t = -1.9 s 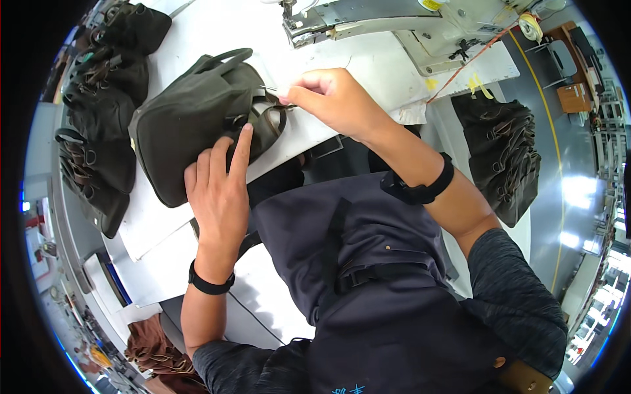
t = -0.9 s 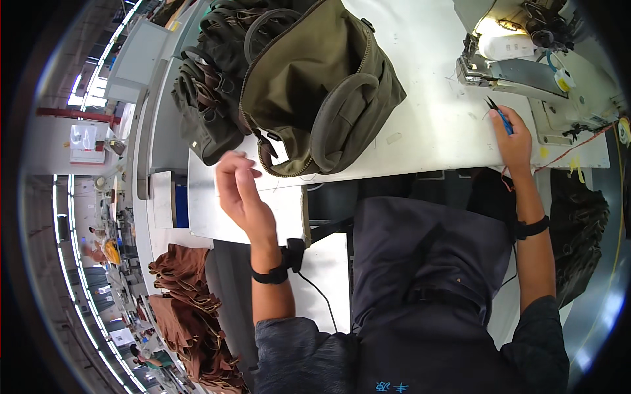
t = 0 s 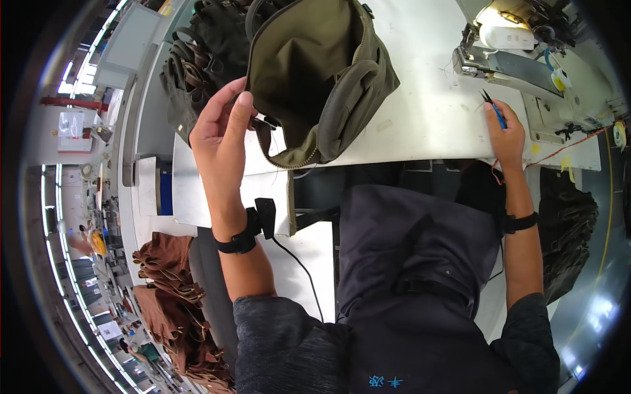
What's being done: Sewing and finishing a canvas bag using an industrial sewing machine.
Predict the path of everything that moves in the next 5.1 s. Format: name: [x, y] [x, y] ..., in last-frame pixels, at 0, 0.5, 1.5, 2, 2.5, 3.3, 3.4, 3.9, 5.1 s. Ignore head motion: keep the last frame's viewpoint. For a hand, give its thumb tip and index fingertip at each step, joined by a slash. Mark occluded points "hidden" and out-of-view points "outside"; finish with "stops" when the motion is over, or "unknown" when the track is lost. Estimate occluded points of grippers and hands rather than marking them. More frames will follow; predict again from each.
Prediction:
olive green canvas bag: [317, 79] [311, 76] [310, 85] [330, 59] [341, 56] [311, 47] [311, 43] [318, 62] [320, 90]
left hand: [244, 94]/[242, 81] [246, 109]/[242, 98] [256, 104]/[241, 102] [232, 92]/[228, 91] [225, 82]/[223, 85] [225, 82]/[221, 78] [229, 83]/[225, 80] [270, 96]/[260, 92] [242, 117]/[234, 101]

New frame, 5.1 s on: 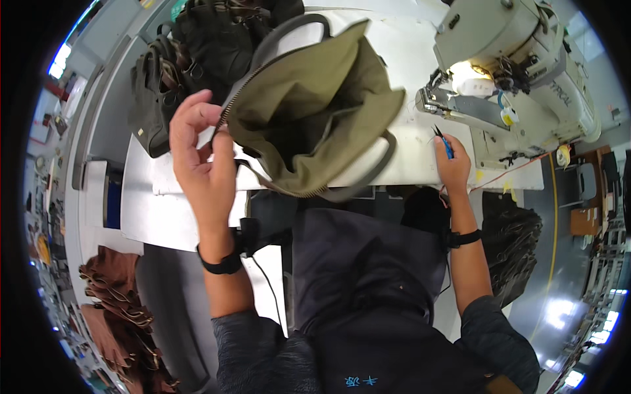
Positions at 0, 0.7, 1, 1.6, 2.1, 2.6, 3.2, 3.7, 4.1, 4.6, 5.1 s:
olive green canvas bag: [314, 113] [283, 92] [281, 95] [352, 12] outside outside stops
olive green canvas bag: [279, 10] [279, 10] [279, 10] [279, 10] [279, 10] outside outside [321, 99] [324, 109] [334, 115] [326, 119]
blue thread snips: [445, 143] [436, 141] [434, 143] [436, 150] hidden hidden [436, 153] [440, 131] [454, 137] stops
left hand: [223, 129]/[220, 111] [258, 127]/[242, 108] [244, 151]/[244, 126] outside outside outside [311, 11]/[315, 12] [254, 164]/[265, 152] [338, 173]/[333, 156] [328, 193]/[331, 177] [348, 174]/[351, 171]
right hand: [437, 141]/[444, 137] [432, 140]/[438, 136] [429, 141]/[435, 136] [431, 148]/[437, 143] [426, 181]/[431, 175] [429, 167]/[435, 160] [430, 151]/[438, 146] [437, 132]/[445, 126] [414, 147]/[416, 132] [372, 144]/[366, 153] [374, 167]/[368, 172]

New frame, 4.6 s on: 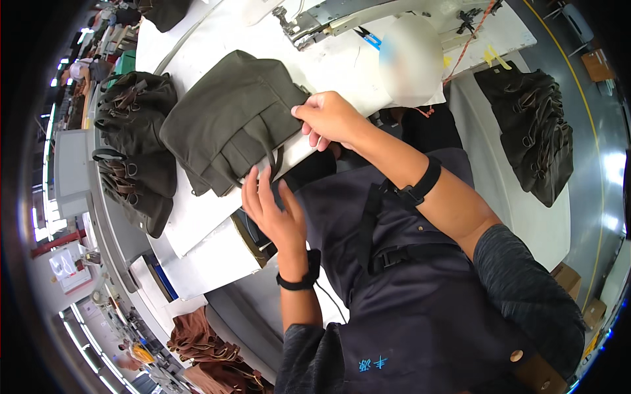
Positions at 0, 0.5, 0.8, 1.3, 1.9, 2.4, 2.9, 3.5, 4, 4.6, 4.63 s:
olive green canvas bag: [234, 120] [232, 128] [234, 129] [229, 132] [232, 124] [226, 111] [223, 118] [224, 123] [197, 42] [219, 55] [217, 57]
left hand: [280, 185]/[270, 172] [283, 158]/[289, 151] [277, 163]/[284, 153] [256, 138]/[282, 147] [238, 140]/[260, 122] [215, 138]/[233, 113] [222, 133]/[239, 108] [217, 121]/[234, 100] [197, 15]/[218, 10] [203, 20]/outside [205, 21]/outside
right hand: [293, 111]/[299, 121] [305, 134]/[306, 141] [316, 127]/[312, 132] [333, 134]/[311, 137] [299, 133]/[298, 130] [292, 133]/[292, 133] [353, 103]/[345, 94] [513, 364]/[494, 384] [331, 0]/outside [324, 39]/[314, 23] [319, 37]/[307, 20]

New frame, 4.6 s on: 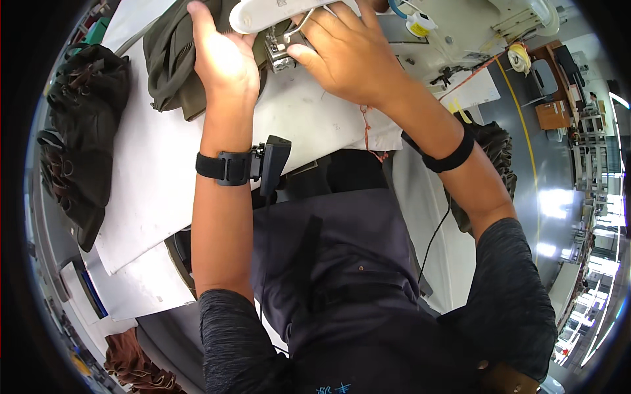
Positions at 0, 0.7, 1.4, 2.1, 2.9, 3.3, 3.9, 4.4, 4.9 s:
olive green canvas bag: [192, 59] [195, 67] [192, 73] [189, 71] [190, 68] [191, 79] [199, 66] [210, 57] [201, 73]
left hand: [190, 9]/outside [192, 56]/[229, 25] [224, 43]/[249, 29] [238, 42]/[265, 23] [245, 39]/[266, 24] [242, 46]/[264, 31] [241, 43]/[258, 37] [236, 46]/[263, 28] [235, 43]/[262, 22]
right hand: [301, 63]/[295, 41] [313, 72]/[308, 45] [290, 41]/[298, 42] [295, 38]/[301, 41] [292, 17]/[306, 22] [281, 20]/[299, 28] [262, 22]/[265, 22] [267, 13]/[270, 20] [285, 20]/[284, 18]

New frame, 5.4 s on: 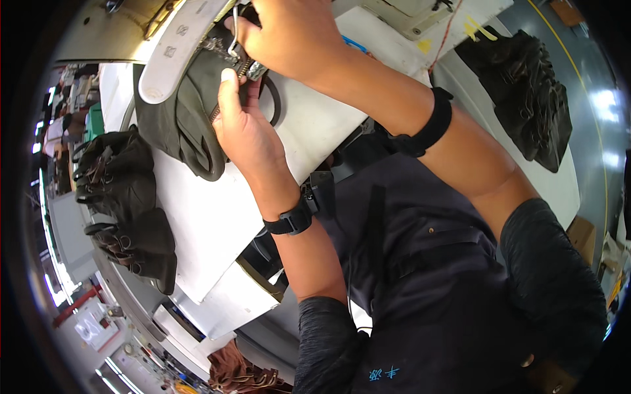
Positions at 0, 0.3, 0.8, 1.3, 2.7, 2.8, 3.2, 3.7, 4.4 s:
olive green canvas bag: [187, 113] [193, 112] [194, 110] [199, 111] [192, 109] [192, 100] [190, 102] [215, 101] [196, 97]
left hand: [225, 76]/[238, 70] [230, 83]/[248, 79] [242, 84]/[256, 74] [285, 118]/[283, 117] [247, 97]/[236, 77] [247, 112]/[232, 94] [250, 92]/[236, 87] [240, 98]/[228, 96] [261, 96]/[232, 77]
right hand: [238, 14]/[252, 8] [240, 16]/outside [249, 22]/outside [242, 24]/outside [247, 26]/outside [245, 29]/outside [242, 29]/[255, 0] [241, 25]/[257, 2] [248, 26]/outside

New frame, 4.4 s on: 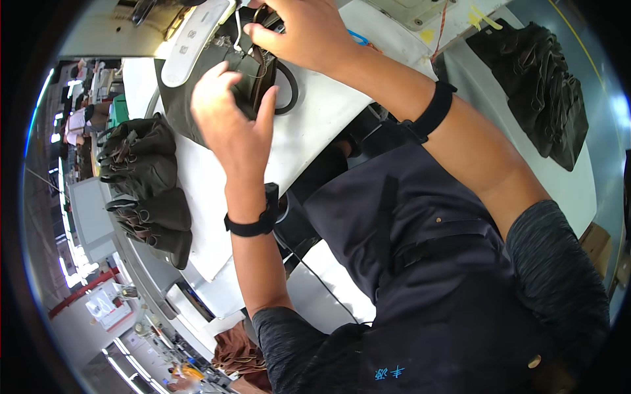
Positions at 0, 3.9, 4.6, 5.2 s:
left hand: [267, 88]/[239, 71] [241, 86]/[240, 62] [248, 91]/[251, 70] [240, 93]/[245, 73]

